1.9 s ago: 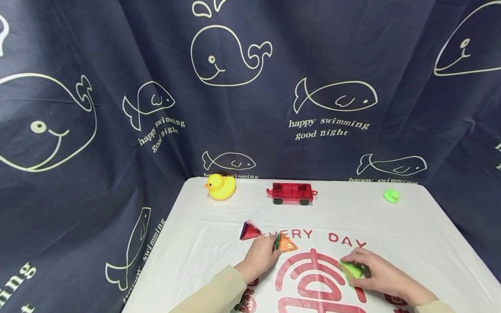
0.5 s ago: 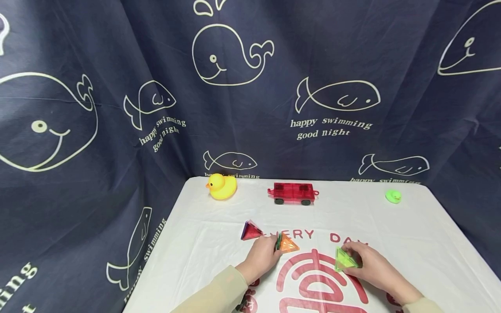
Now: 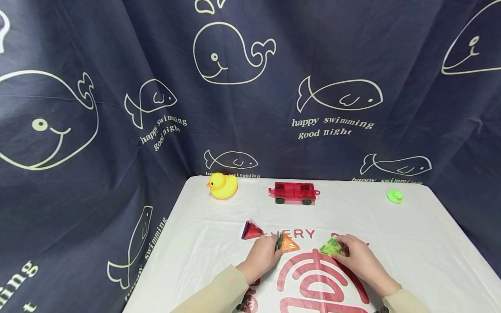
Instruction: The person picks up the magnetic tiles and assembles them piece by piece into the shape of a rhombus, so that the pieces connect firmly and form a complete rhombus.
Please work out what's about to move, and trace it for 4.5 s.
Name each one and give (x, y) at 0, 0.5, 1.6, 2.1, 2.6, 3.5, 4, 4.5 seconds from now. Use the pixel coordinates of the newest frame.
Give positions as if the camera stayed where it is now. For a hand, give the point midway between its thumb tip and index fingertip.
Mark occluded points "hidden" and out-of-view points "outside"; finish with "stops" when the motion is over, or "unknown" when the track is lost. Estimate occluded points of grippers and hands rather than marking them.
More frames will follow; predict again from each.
light green magnetic tile piece: (331, 248) (318, 241) (300, 234) (292, 235) stops
left hand: (285, 248) (285, 248) (285, 248) (284, 248) (285, 246) (285, 248) (285, 246) (269, 223)
right hand: (338, 251) (329, 249) (308, 244) (301, 245) (300, 244) (297, 243) (297, 243) (300, 233)

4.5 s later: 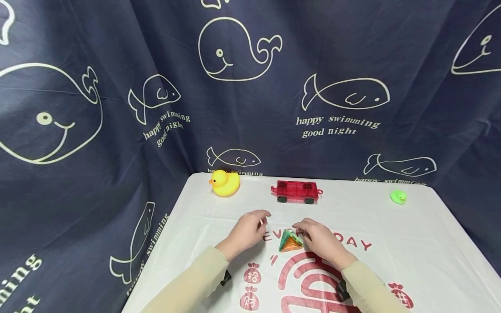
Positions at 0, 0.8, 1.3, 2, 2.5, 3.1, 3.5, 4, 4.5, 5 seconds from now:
light green magnetic tile piece: (296, 237) (294, 237) (298, 237) (305, 240) (306, 241) (306, 241) (304, 240) (296, 239) (293, 239) (292, 238)
orange and dark green magnetic tile piece: (289, 243) (288, 243) (291, 242) (297, 239) (299, 239) (298, 239) (296, 239) (289, 238) (286, 238) (285, 237)
red and purple magnetic tile piece: (253, 228) (252, 228) (253, 229) (255, 231) (255, 232) (257, 232) (262, 234) (269, 236) (273, 238) (276, 237)
left hand: (272, 222) (252, 218) (254, 222) (254, 229) (254, 230) (260, 232) (265, 234) (271, 236) (275, 237) (278, 237)
right hand: (303, 232) (290, 236) (296, 235) (311, 237) (314, 240) (310, 241) (307, 240) (301, 238) (298, 238) (296, 237)

